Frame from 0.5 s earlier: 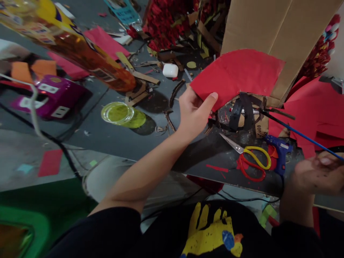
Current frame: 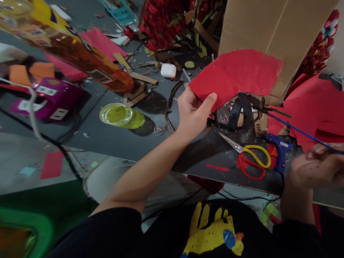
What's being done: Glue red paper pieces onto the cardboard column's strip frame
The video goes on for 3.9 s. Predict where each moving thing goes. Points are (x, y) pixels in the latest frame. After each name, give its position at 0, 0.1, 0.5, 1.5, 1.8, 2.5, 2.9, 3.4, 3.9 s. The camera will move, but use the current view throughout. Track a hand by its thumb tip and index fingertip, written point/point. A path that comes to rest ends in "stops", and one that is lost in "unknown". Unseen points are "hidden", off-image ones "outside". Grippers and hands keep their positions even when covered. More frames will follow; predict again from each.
red curved cardboard piece with strip frame: (236, 75) (237, 76) (241, 77) (251, 90) (247, 82) (236, 59) (233, 66) (233, 61) (238, 71)
thin blue paintbrush: (306, 134) (307, 134) (309, 133) (313, 131) (315, 134) (321, 131) (295, 120) (286, 117) (284, 118)
left hand: (216, 94)/(212, 84) (216, 94)/(212, 85) (218, 99)/(216, 91) (222, 110)/(218, 106) unknown

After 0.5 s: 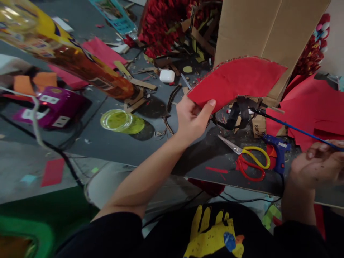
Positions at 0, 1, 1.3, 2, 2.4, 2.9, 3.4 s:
red curved cardboard piece with strip frame: (236, 80) (247, 92) (242, 84) (230, 63) (228, 70) (228, 65) (233, 74)
thin blue paintbrush: (305, 132) (309, 130) (311, 133) (317, 129) (292, 120) (284, 117) (281, 118)
left hand: (214, 102)/(212, 94) (219, 113)/(215, 109) unknown

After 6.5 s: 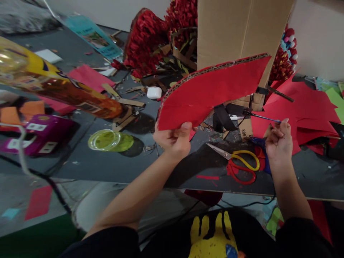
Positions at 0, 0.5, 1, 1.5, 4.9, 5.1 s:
right hand: (287, 116)/(283, 128) (292, 117)/(287, 128) (297, 117)/(293, 129) (300, 118)/(299, 129) (306, 121)/(306, 128) (305, 121)/(304, 128)

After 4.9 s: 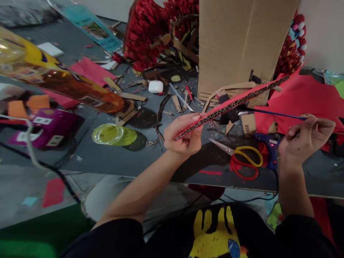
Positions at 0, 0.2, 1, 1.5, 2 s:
red curved cardboard piece with strip frame: (230, 105) (229, 104) (222, 90) (227, 96) (228, 99)
left hand: (203, 125)/(199, 118) (201, 127)/(199, 119) (195, 122)/(191, 123) (199, 123)/(195, 121) (202, 124)/(197, 126)

